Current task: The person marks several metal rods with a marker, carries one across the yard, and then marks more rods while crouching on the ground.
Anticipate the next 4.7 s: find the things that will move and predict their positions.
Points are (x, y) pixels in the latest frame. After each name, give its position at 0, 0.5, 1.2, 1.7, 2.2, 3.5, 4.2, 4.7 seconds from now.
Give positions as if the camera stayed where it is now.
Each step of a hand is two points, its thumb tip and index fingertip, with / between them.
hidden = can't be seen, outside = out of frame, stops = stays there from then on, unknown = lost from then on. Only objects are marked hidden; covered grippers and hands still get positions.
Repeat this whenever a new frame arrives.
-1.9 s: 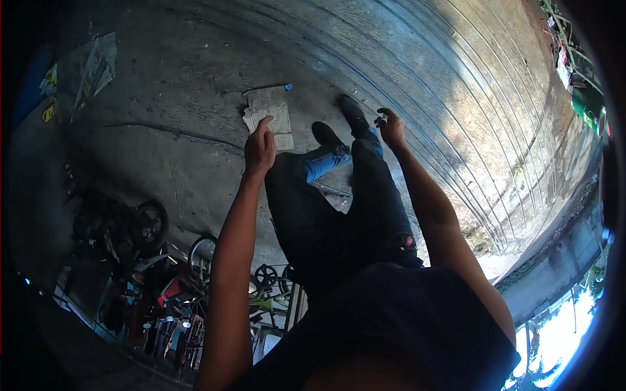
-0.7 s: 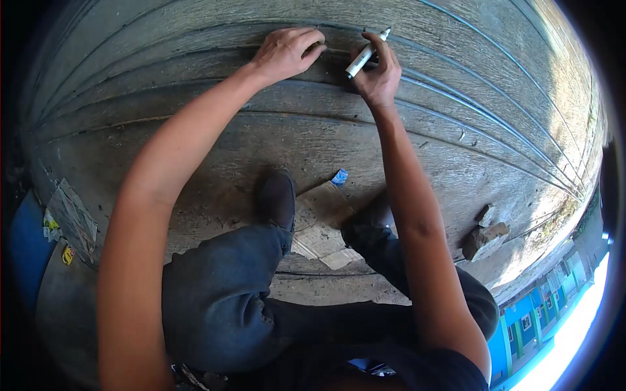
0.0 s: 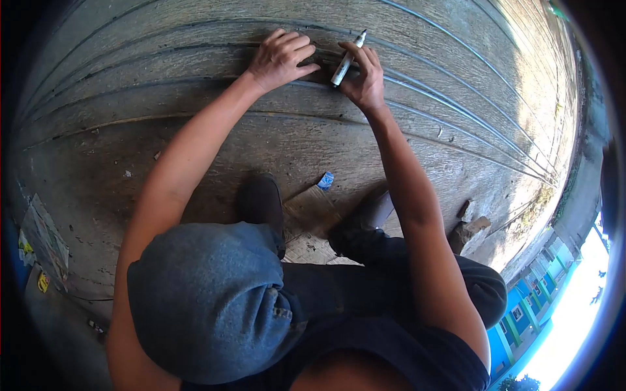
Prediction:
white marker pen: (348, 59) (357, 50) (363, 43) (360, 44) (363, 42) stops
left hand: (313, 68)/(310, 52) (315, 62)/(311, 50) (313, 55)/(311, 48) (313, 56)/(311, 49) unknown
right hand: (337, 69)/(342, 45) (350, 43)/(356, 26) (335, 47)/(337, 47) (334, 46)/(337, 46) (337, 43)/(339, 43) stops

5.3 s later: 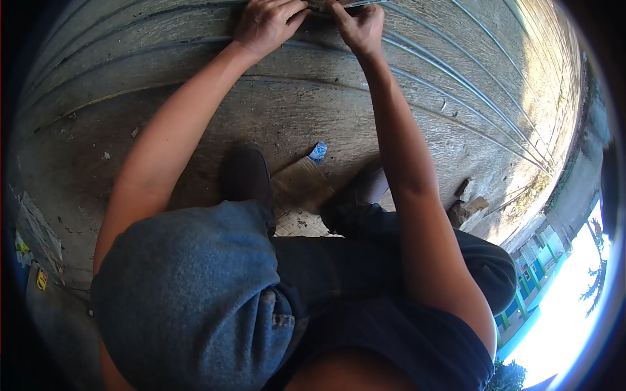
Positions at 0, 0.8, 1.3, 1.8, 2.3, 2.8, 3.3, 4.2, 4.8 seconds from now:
white marker pen: (360, 2) (361, 3) (365, 1) (369, 30) (344, 36) (296, 36) (334, 44) (365, 46) (185, 31)
long straight metal rod: (403, 47) (403, 47) (403, 47) (407, 49) (401, 49) (385, 49) (395, 55) (338, 33) (218, 28)
left hand: (303, 11)/(300, 5) (304, 10)/(300, 5) (303, 9)/(301, 4) (306, 11)/(304, 5) (260, 3)/outside (210, 13)/(205, 9) (164, 19)/(159, 17) (126, 57)/(121, 51) (119, 60)/(111, 52)
right hand: (332, 2)/(335, 0) (330, 6)/(332, 5) (333, 1)/(337, 0) (345, 13)/(350, 2) (351, 35)/(340, 15) (299, 32)/(288, 17) (341, 39)/(325, 23) (367, 47)/(358, 25) (198, 28)/(184, 13)

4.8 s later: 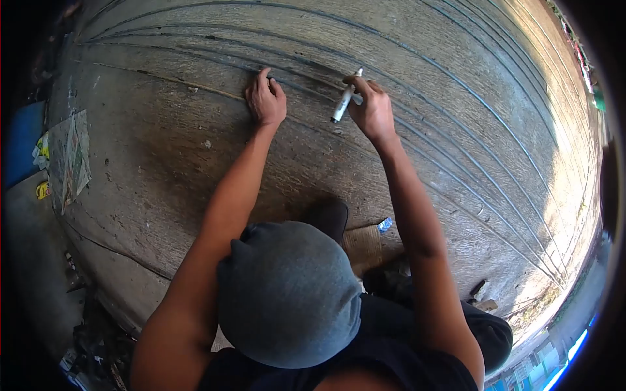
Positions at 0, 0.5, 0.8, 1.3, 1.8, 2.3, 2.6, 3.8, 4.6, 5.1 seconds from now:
white marker pen: (346, 96) (443, 155) (427, 145) (477, 171) (474, 172) (431, 136) (428, 135) (419, 133) stops
long straight metal rod: (362, 106) (436, 144) (438, 146) (470, 168) (459, 162) (451, 142) (453, 141) (448, 139) (452, 142) (453, 143)
left hand: (271, 78)/(266, 67) (280, 77)/(277, 67) (279, 77)/(274, 66) (279, 77)/(277, 67) (277, 74)/(273, 63) (276, 61)/(261, 55) (290, 66)/(281, 55) (405, 118)/(412, 108) stops
right hand: (355, 99)/(352, 83) (446, 153)/(450, 140) (430, 144)/(434, 131) (472, 166)/(486, 165) (467, 169)/(479, 166) (424, 131)/(441, 129) (427, 139)/(438, 128) (422, 129)/(428, 123) stops

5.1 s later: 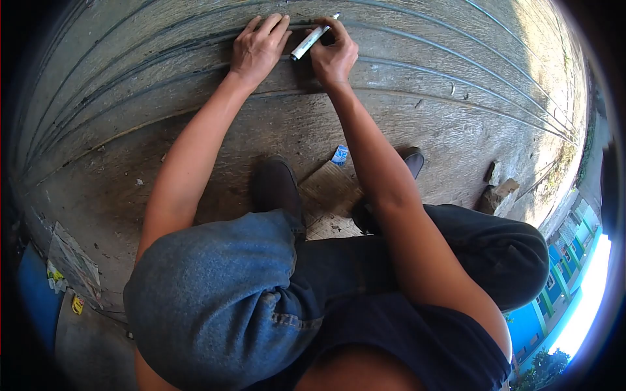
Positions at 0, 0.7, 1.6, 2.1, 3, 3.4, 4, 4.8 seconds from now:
white marker pen: (313, 38) (313, 38) (316, 38) (292, 26) (316, 21) hidden hidden hidden
long straight metal rod: (367, 26) (366, 26) (362, 25) (289, 23) outside hidden hidden hidden
left hand: (288, 32)/(288, 18) (287, 33)/(288, 18) (286, 33)/(287, 18) (209, 52)/(196, 41) (83, 177)/(83, 168) (57, 336)/(54, 318) unknown
right hand: (311, 30)/(318, 22) (310, 30)/(318, 21) (314, 35)/(317, 21) (294, 30)/(287, 9) (310, 25)/outside unknown

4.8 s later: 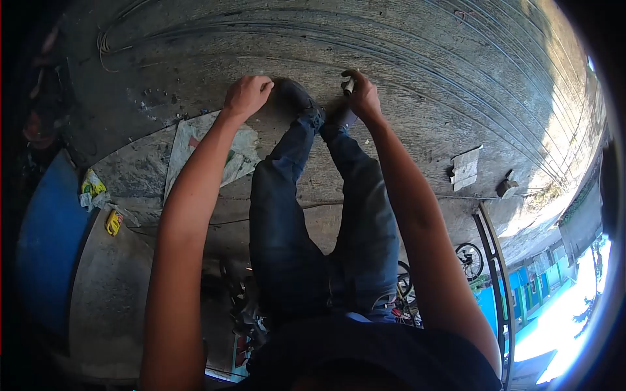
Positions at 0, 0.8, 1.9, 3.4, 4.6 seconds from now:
white marker pen: (348, 87) (325, 32) (326, 33) (321, 28) (321, 27)
left hand: (272, 84)/(269, 82) (298, 38)/(295, 37) (306, 35)/(304, 29) stops
right hand: (345, 89)/(344, 74) (321, 39)/(319, 28) (323, 39)/(320, 31) (308, 29)/(312, 28) (308, 29)/(313, 27)

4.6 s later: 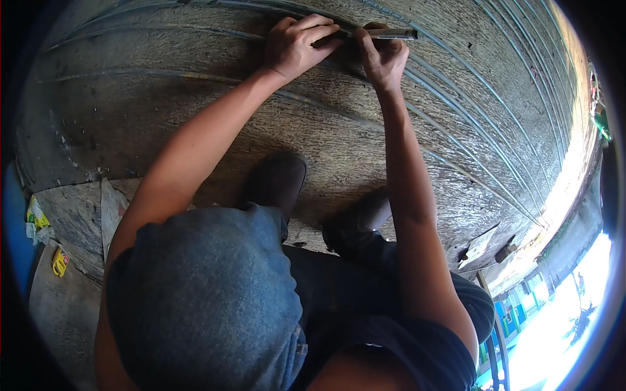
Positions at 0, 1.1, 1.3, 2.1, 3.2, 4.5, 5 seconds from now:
white marker pen: (385, 34) (389, 35) (387, 33) (389, 35) (389, 34) (404, 46) (378, 85)
long straight metal rod: (417, 79) (417, 79) (417, 79) (417, 79) (417, 79) (417, 79) (434, 99)
right hand: (357, 30)/(363, 31) (359, 28)/(364, 28) (358, 30)/(361, 30) (361, 27)/(363, 27) (359, 30)/(362, 30) (375, 34)/(377, 28) (376, 83)/(379, 62)

